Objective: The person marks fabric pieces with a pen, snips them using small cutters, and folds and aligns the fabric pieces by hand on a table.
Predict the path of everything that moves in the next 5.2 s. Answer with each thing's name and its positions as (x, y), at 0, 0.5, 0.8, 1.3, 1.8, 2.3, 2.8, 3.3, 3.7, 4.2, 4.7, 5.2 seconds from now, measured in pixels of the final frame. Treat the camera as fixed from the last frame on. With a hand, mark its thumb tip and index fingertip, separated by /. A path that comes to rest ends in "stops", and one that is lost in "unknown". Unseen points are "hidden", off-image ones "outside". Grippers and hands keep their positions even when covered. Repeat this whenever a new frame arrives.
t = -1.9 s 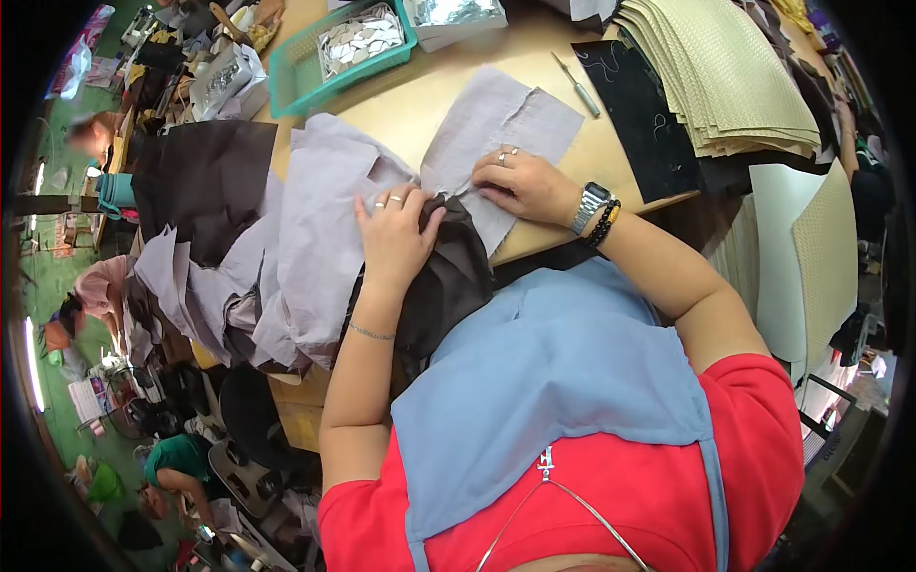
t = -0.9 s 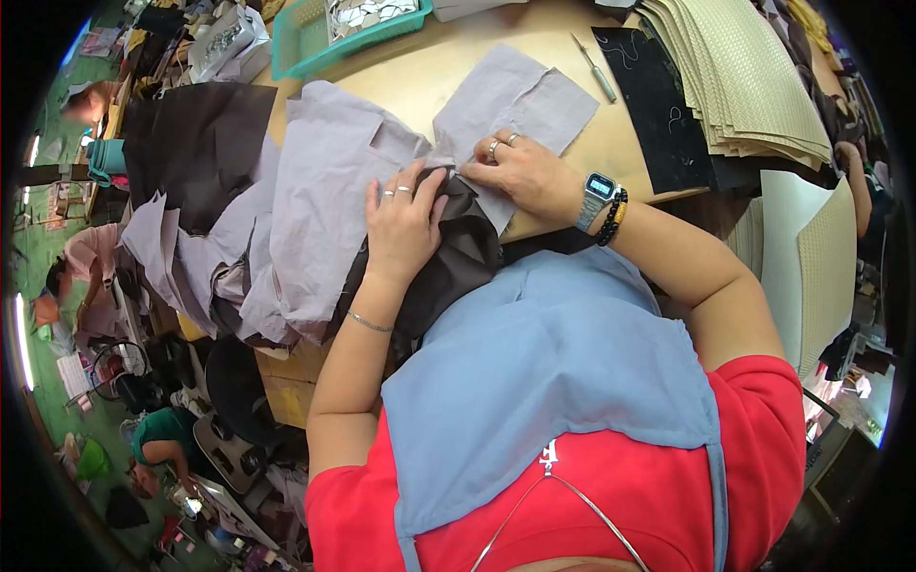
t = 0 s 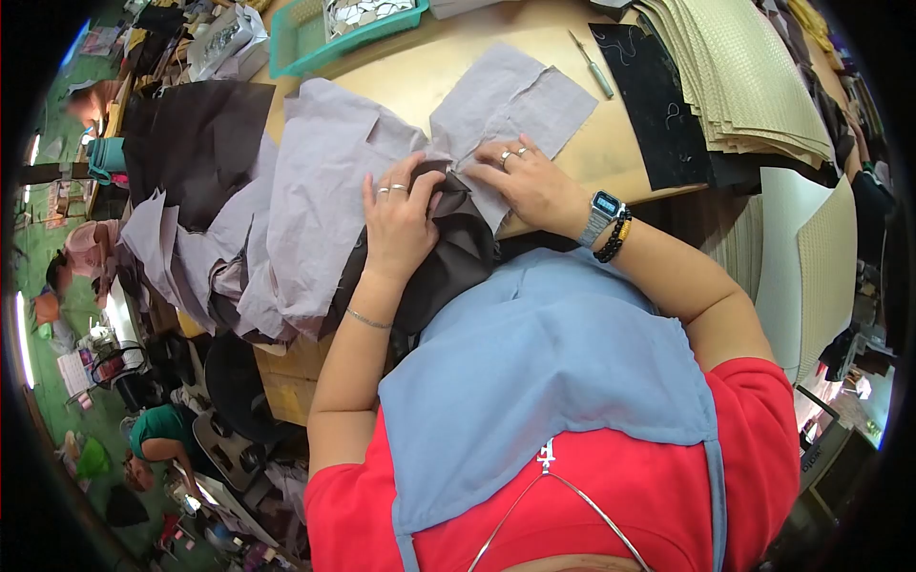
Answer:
lavender and dark brown sewn fabric piece: (394, 200) (395, 199) (393, 200) (394, 193) (396, 185) (392, 181) (388, 185) (384, 195) (389, 194) (389, 190) (415, 191) (403, 172)
left hand: (429, 199)/(438, 175) (425, 201)/(445, 175) (452, 200)/(455, 169) (498, 195)/(478, 151) (497, 199)/(478, 154) (497, 199)/(479, 157) (495, 198)/(479, 156) (496, 200)/(477, 158) (527, 194)/(491, 153) (493, 164)/(481, 153) (441, 183)/(454, 161) (429, 176)/(438, 167)
right hand: (496, 190)/(466, 170) (486, 191)/(458, 165) (503, 185)/(491, 154) (500, 170)/(495, 131) (525, 126)/(533, 82) (525, 118)/(540, 74) (519, 128)/(522, 87) (519, 126)/(514, 92) (509, 145)/(499, 109) (532, 110)/(532, 75) (496, 161)/(484, 147) (544, 137)/(542, 109)

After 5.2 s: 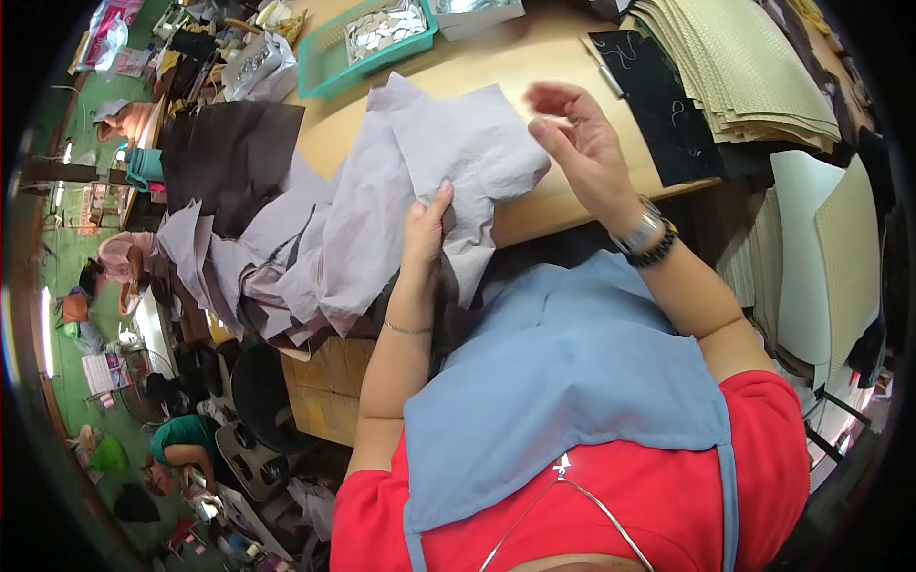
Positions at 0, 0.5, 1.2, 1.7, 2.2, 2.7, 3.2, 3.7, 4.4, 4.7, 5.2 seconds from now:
lavender and dark brown sewn fabric piece: (422, 179) (413, 184) (425, 212) (430, 208) (429, 194) (347, 77) (442, 104) (414, 146) (442, 150) (435, 145) (437, 135)
left hand: (446, 181)/(455, 175) (410, 195)/(430, 179) (450, 226)/(442, 202) (470, 236)/(453, 202) (473, 212)/(467, 190) (143, 125)/(121, 100) (262, 124)/(264, 117) (411, 197)/(374, 157) (434, 215)/(425, 186) (457, 205)/(462, 177) (445, 196)/(444, 167)
right hand: (539, 128)/(536, 105) (640, 478)/(541, 447) (476, 195)/(486, 202) (481, 189)/(502, 201) (513, 160)/(494, 161) (547, 181)/(511, 124) (543, 8)/outside (564, 143)/(564, 120) (521, 219)/(519, 191) (486, 265)/(460, 263) (494, 263)/(469, 255)

